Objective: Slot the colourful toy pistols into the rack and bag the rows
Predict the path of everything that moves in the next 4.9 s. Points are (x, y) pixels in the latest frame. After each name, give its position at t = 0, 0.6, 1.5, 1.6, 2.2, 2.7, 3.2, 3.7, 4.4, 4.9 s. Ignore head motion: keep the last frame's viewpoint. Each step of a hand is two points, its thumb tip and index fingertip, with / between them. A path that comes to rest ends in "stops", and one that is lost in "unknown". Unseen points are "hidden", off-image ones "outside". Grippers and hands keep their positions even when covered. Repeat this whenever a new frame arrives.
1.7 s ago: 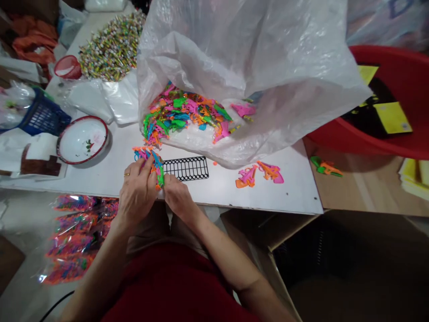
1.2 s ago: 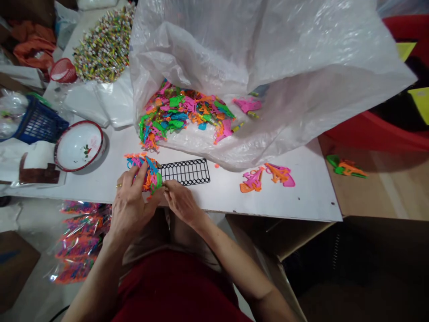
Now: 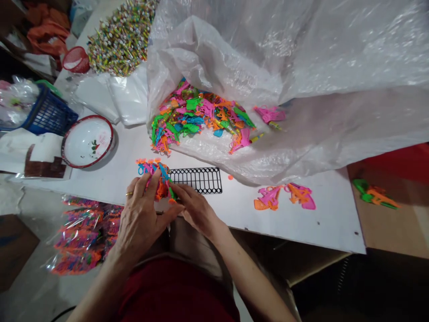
black plastic rack: (181, 181) (180, 180) (182, 184) (182, 184) (178, 186) (179, 182) (177, 188) (178, 197) (175, 195) (182, 194)
green toy pistol: (171, 191) (165, 184) (166, 180) (166, 179) (165, 189) (160, 189) (168, 193) (169, 199) stops
blue and orange toy pistol: hidden hidden hidden hidden hidden hidden (223, 130) (222, 144) (165, 173) (166, 180)
left hand: (178, 200)/(161, 171) (168, 192)/(161, 169) (168, 194)/(157, 170) (163, 194)/(149, 168) (165, 162)/(163, 150) (161, 158)/(158, 146) (161, 167)/(160, 157) (164, 172)/(160, 155) (172, 174)/(167, 151) (174, 180)/(168, 169)
right hand: (173, 203)/(166, 182) (172, 198)/(162, 182) (172, 194)/(168, 194) (172, 194)/(168, 194) (163, 201)/(161, 185) (163, 200)/(158, 186) (238, 127)/(233, 127) (229, 157)/(228, 151) (173, 179)/(168, 177) (172, 180)/(169, 178)

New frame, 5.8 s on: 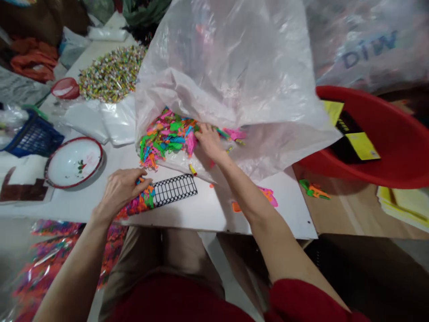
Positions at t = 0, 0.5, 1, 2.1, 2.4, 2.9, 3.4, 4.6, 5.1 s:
pink and orange toy pistol: (191, 140) (172, 190) (162, 196) (151, 194) (153, 194) (149, 200) (148, 199) (148, 202) (145, 205)
pink and orange toy pistol: hidden hidden hidden hidden hidden (214, 157) (214, 157) (202, 149) (194, 163)
left hand: (150, 179)/(146, 174) (148, 177)/(144, 171) (149, 177)/(145, 172) (149, 176)/(145, 171) (150, 177)/(147, 172) (149, 177)/(146, 168) (157, 213)/(157, 203) (148, 203)/(148, 190) (149, 203)/(148, 189)
right hand: (198, 137)/(195, 136) (169, 198)/(171, 198) (162, 205)/(160, 206) (155, 207)/(147, 195) (156, 206)/(149, 193) (155, 208)/(149, 193) (158, 206)/(155, 202) (202, 157)/(198, 155) (194, 151)/(192, 152)

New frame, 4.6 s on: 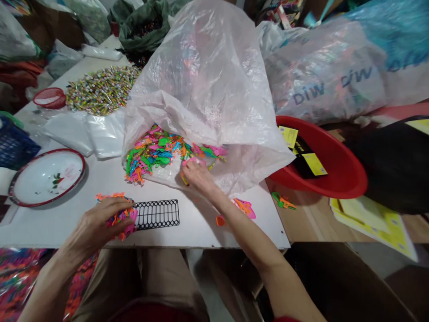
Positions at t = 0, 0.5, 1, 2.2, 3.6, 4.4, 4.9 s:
pink and orange toy pistol: (188, 165) (179, 177) (149, 203) (133, 203) (131, 211) (132, 210) (127, 214)
left hand: (132, 219)/(133, 205) (134, 218)/(133, 204) (134, 219)/(134, 202) (133, 216)/(137, 198) (131, 192)/(136, 184) (129, 193)/(136, 186) (122, 193)/(127, 185)
right hand: (187, 171)/(184, 169) (180, 166)/(178, 166) (142, 203)/(136, 203) (137, 202)/(140, 204) (139, 205)/(138, 202) (136, 210)/(133, 199) (198, 155)/(197, 155)

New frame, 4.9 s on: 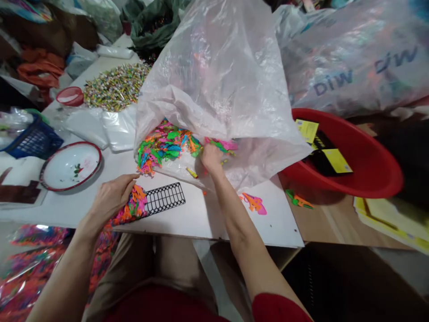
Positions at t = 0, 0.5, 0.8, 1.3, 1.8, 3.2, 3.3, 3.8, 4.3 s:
green and orange toy pistol: (209, 146) (164, 195) (156, 205) (147, 205) (145, 201) (147, 201) (148, 201) (145, 200) (142, 197)
green and blue toy pistol: hidden (192, 141) (192, 141) (192, 141) (192, 141) (193, 140) (195, 140) (165, 192) (146, 192)
right hand: (207, 148)/(206, 148) (152, 208)/(149, 213) (154, 212)/(152, 212) (154, 213)/(147, 215) (148, 210)/(140, 200) (196, 146)/(195, 143) (204, 140)/(202, 140) (166, 192)/(159, 186) (151, 190)/(146, 189)

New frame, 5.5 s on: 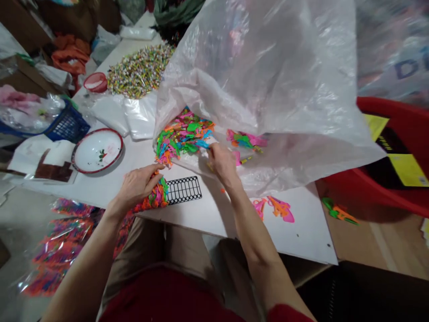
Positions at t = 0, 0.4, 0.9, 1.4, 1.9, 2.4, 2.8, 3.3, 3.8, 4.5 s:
blue toy pistol with orange tip: (204, 144) (204, 174) (211, 169) (178, 198) (168, 198) (176, 195) (175, 193) (170, 195) (165, 202) (175, 199)
pink and orange toy pistol: (237, 157) (237, 157) (237, 157) (237, 157) (237, 157) (237, 157) (237, 157) (233, 162) (222, 154) (181, 173)
left hand: (161, 175)/(163, 168) (166, 179)/(164, 167) (165, 181)/(163, 168) (165, 181)/(164, 167) (165, 180)/(164, 166) (167, 180)/(164, 167) (166, 181)/(164, 169) (167, 182)/(166, 167) (169, 210)/(164, 207) (160, 195)/(161, 191)
right hand: (207, 154)/(206, 153) (203, 178)/(202, 176) (215, 173)/(215, 172) (174, 204)/(171, 204) (175, 207)/(170, 206) (169, 208)/(164, 192) (170, 208)/(166, 191) (239, 165)/(232, 163) (224, 167)/(224, 164) (174, 183)/(173, 180)

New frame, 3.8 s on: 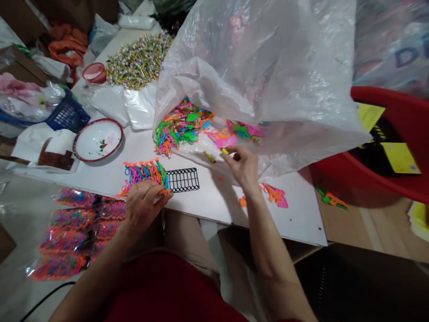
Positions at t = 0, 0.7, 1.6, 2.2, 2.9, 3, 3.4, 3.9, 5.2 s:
black plastic rack: (165, 182) (169, 179) (166, 177) (153, 177) (149, 182) (147, 183) (152, 180) (154, 179) (151, 183)
blue toy pistol with orange tip: (166, 180) (171, 178) (167, 183) (150, 183) hidden hidden hidden hidden hidden
pink and orange toy pistol: (222, 140) (181, 159) (168, 169) (148, 164) (145, 167) (144, 168) (148, 168) hidden hidden
green and pink toy pistol: hidden hidden hidden (181, 140) (190, 162) (172, 176) (169, 185) (158, 183) (156, 182)
left hand: (169, 192)/(165, 190) (161, 175)/(161, 172) (172, 175)/(172, 166) (154, 174)/(154, 166) stops
right hand: (224, 153)/(223, 151) (174, 169)/(173, 167) (173, 172)/(171, 171) (185, 150)/(180, 149) (185, 172)/(183, 171) (171, 185)/(169, 184) (163, 191)/(161, 190) (163, 190)/(160, 192) (203, 168)/(200, 168)

